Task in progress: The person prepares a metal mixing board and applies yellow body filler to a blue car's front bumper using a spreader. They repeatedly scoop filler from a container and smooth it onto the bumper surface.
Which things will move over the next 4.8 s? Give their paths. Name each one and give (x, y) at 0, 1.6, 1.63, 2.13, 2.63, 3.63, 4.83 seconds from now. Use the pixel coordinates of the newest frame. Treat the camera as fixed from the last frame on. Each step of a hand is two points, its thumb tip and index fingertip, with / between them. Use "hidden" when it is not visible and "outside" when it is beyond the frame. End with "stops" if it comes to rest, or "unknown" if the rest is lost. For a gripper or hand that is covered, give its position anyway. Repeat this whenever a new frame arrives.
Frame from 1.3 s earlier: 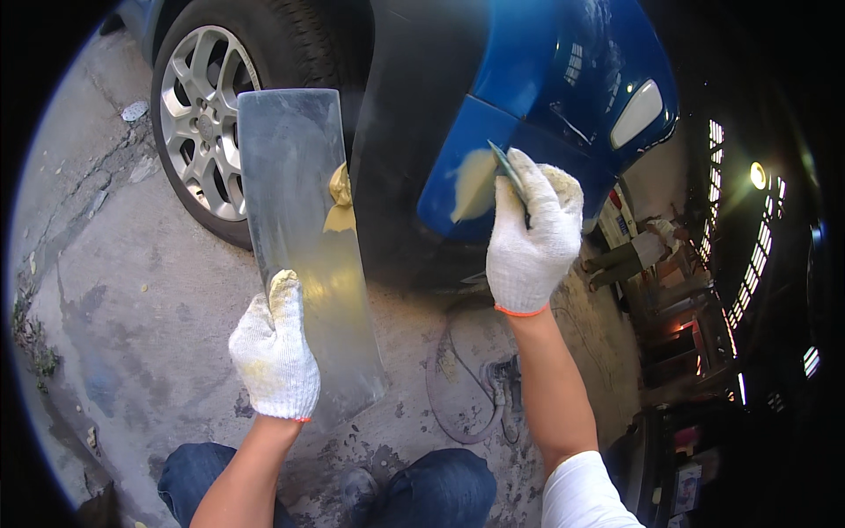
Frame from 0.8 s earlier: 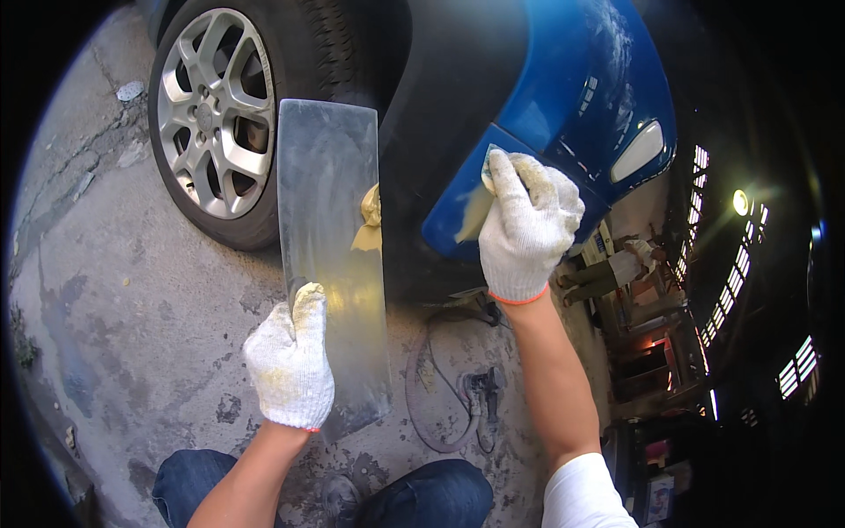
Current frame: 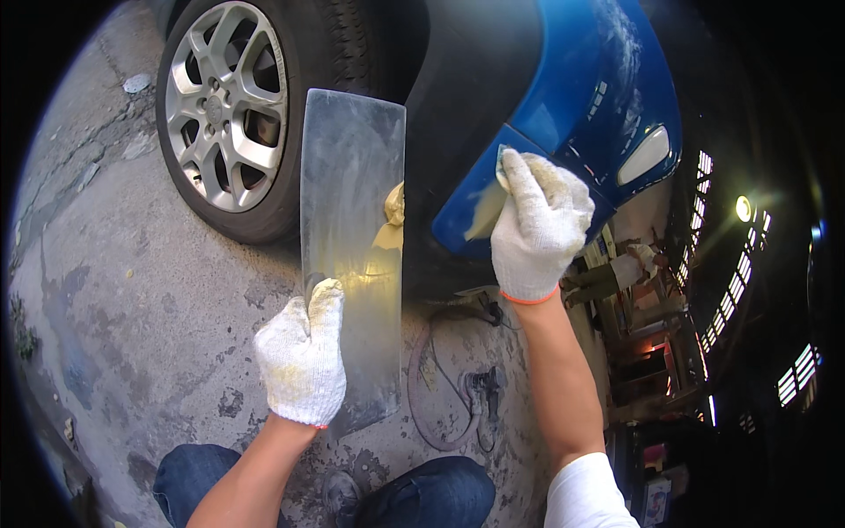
metal mixing board: (351, 257) (353, 267) (352, 267) (354, 267) (350, 264) (356, 266) (354, 279)
small blue-green filler spreader: (503, 164) (434, 248) (434, 249) (508, 164) (476, 179) (501, 227) (445, 248)
left hand: (330, 297)/(326, 306) (328, 305)/(328, 301) (328, 304)/(328, 303) (331, 300)/(326, 313) (326, 306)/(324, 296) (331, 311)/(324, 321) (329, 313)/(321, 339)
right hand: (505, 179)/(505, 158) (441, 254)/(439, 241) (441, 256)/(439, 243) (516, 183)/(512, 160) (494, 192)/(480, 169) (503, 231)/(503, 214) (447, 258)/(447, 249)

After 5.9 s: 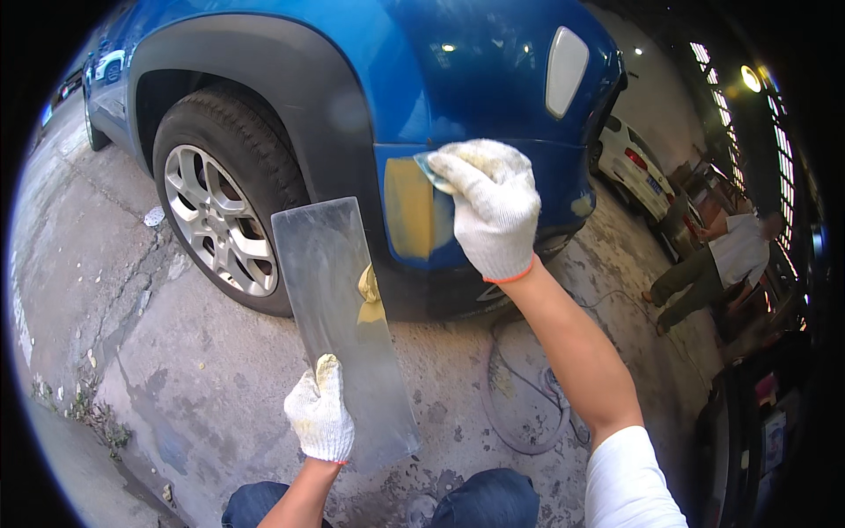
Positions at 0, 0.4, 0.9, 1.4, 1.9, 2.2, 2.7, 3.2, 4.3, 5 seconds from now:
small blue-green filler spreader: (433, 170) (423, 220) (423, 270) (454, 184) (435, 164) (429, 207) (435, 257) (438, 160) (442, 210) (420, 211)
right hand: (454, 174)/(438, 164) (437, 225)/(426, 218) (432, 275)/(424, 268) (465, 195)/(458, 180) (457, 168)/(440, 162) (444, 208)/(432, 201) (445, 260)/(437, 251) (456, 163)/(440, 149) (451, 215)/(443, 202) (437, 213)/(422, 203)

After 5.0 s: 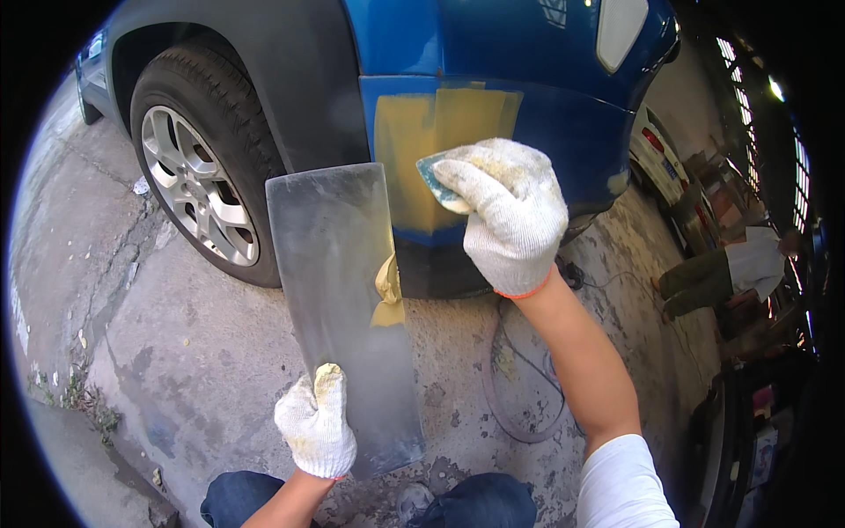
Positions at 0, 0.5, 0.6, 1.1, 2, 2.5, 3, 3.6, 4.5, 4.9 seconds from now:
metal mixing board: (343, 319) (337, 321) (337, 322) (348, 329) (348, 329) (349, 329) (344, 327) (371, 317) (552, 313) (537, 426)
small blue-green filler spreader: (441, 181) (443, 248) (442, 249) (439, 134) (421, 238) (473, 136) (447, 180) (512, 317) (649, 345) (625, 250)
left hand: (328, 370)/(334, 391) (322, 371)/(326, 392) (321, 370)/(326, 392) (327, 362)/(335, 391) (328, 370)/(332, 389) (330, 365)/(336, 394) (323, 364)/(331, 390) (363, 374)/(364, 367) (550, 356)/(523, 370) (543, 422)/(514, 445)
right hand: (463, 185)/(446, 171) (454, 255)/(443, 243) (455, 254)/(444, 244) (467, 150)/(445, 123) (432, 250)/(425, 241) (497, 151)/(479, 128) (464, 188)/(450, 181) (502, 324)/(520, 300) (644, 343)/(646, 325) (628, 240)/(625, 233)

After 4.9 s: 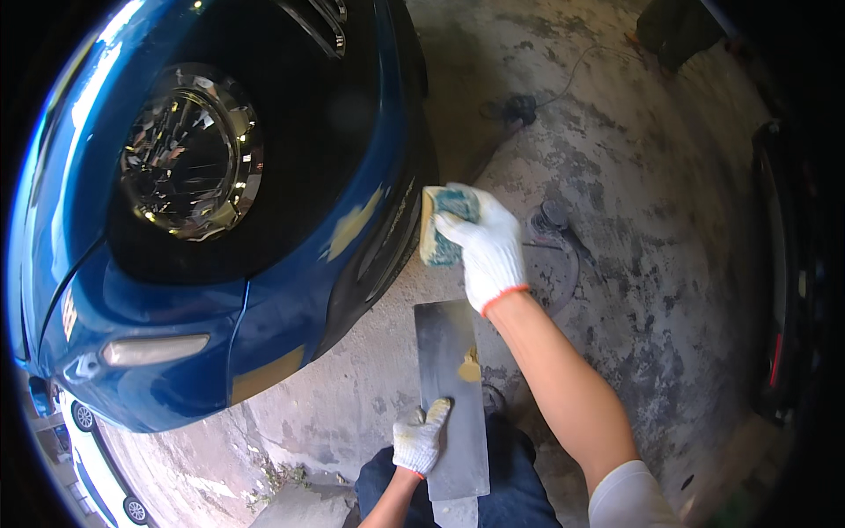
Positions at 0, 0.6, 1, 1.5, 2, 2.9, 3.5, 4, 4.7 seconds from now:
metal mixing board: (450, 399) (418, 409) (403, 414) (397, 414) (396, 421) (393, 423) stops
small blue-green filler spreader: (448, 223) (417, 171) (415, 165) (409, 189) (383, 237) (410, 253) (413, 165) (403, 189) (342, 278)
left hand: (444, 403)/(438, 415) (409, 418)/(388, 440) (386, 424)/(389, 427) (388, 418)/(368, 439) (388, 422)/(366, 441) (383, 429)/(365, 446) (382, 432)/(362, 448) (382, 431)/(367, 443) (365, 449)/(364, 438)
right hand: (442, 215)/(446, 187) (415, 175)/(411, 154) (416, 172)/(408, 150) (410, 194)/(402, 174) (385, 245)/(374, 220) (403, 243)/(413, 225) (409, 170)/(407, 150) (400, 193)/(394, 175) (345, 278)/(345, 259)

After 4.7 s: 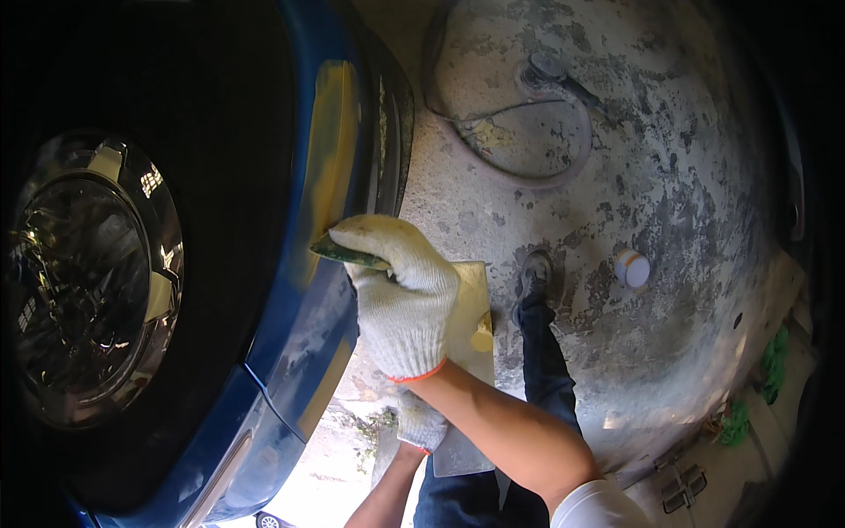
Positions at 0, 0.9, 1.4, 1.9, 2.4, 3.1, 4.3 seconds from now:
metal mixing board: (465, 359) (476, 367) (472, 365) (476, 424) (472, 389) (500, 359) (484, 382)
small blue-green filler spreader: (350, 253) (377, 56) (377, 113) (349, 247) (421, 282) (544, 333) (331, 201)
left hand: (450, 396)/(443, 382) (471, 375)/(459, 397) (468, 373)/(456, 399) (457, 386)/(452, 389) (457, 383)/(452, 394) (472, 352)/(478, 347) (466, 371)/(478, 376)
right hand: (352, 250)/(341, 231) (383, 60)/(365, 40) (382, 115)/(356, 96) (363, 253)/(334, 228) (405, 301)/(394, 253) (556, 350)/(559, 323) (360, 211)/(331, 192)

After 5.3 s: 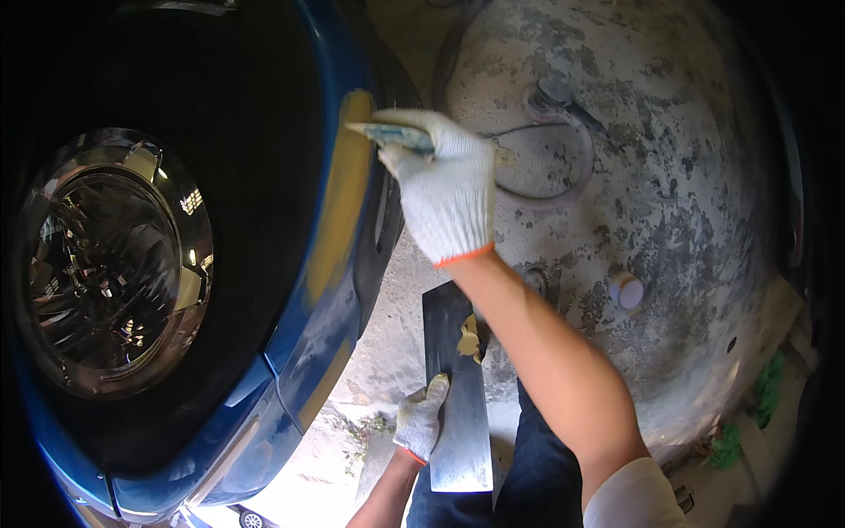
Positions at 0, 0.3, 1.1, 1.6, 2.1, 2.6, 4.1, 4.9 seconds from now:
metal mixing board: (457, 383) (457, 440) (461, 357) (455, 335) (463, 369) (463, 368) (448, 388) (440, 374)
small blue-green filler spreader: (389, 135) (359, 257) (570, 348) (498, 403) (414, 106) (366, 120) (368, 216) (335, 291)
left hand: (442, 378)/(453, 389) (437, 391)/(441, 393) (452, 380)/(445, 389) (448, 402)/(448, 395) (446, 381)/(448, 385) (450, 381)/(449, 387) (433, 382)/(426, 394) (430, 402)/(425, 395)
right hand: (388, 150)/(379, 120) (356, 257)/(353, 235) (552, 364)/(561, 333) (530, 408)/(525, 392) (399, 137)/(402, 117) (377, 121)/(368, 102) (382, 207)/(372, 193) (348, 280)/(342, 268)

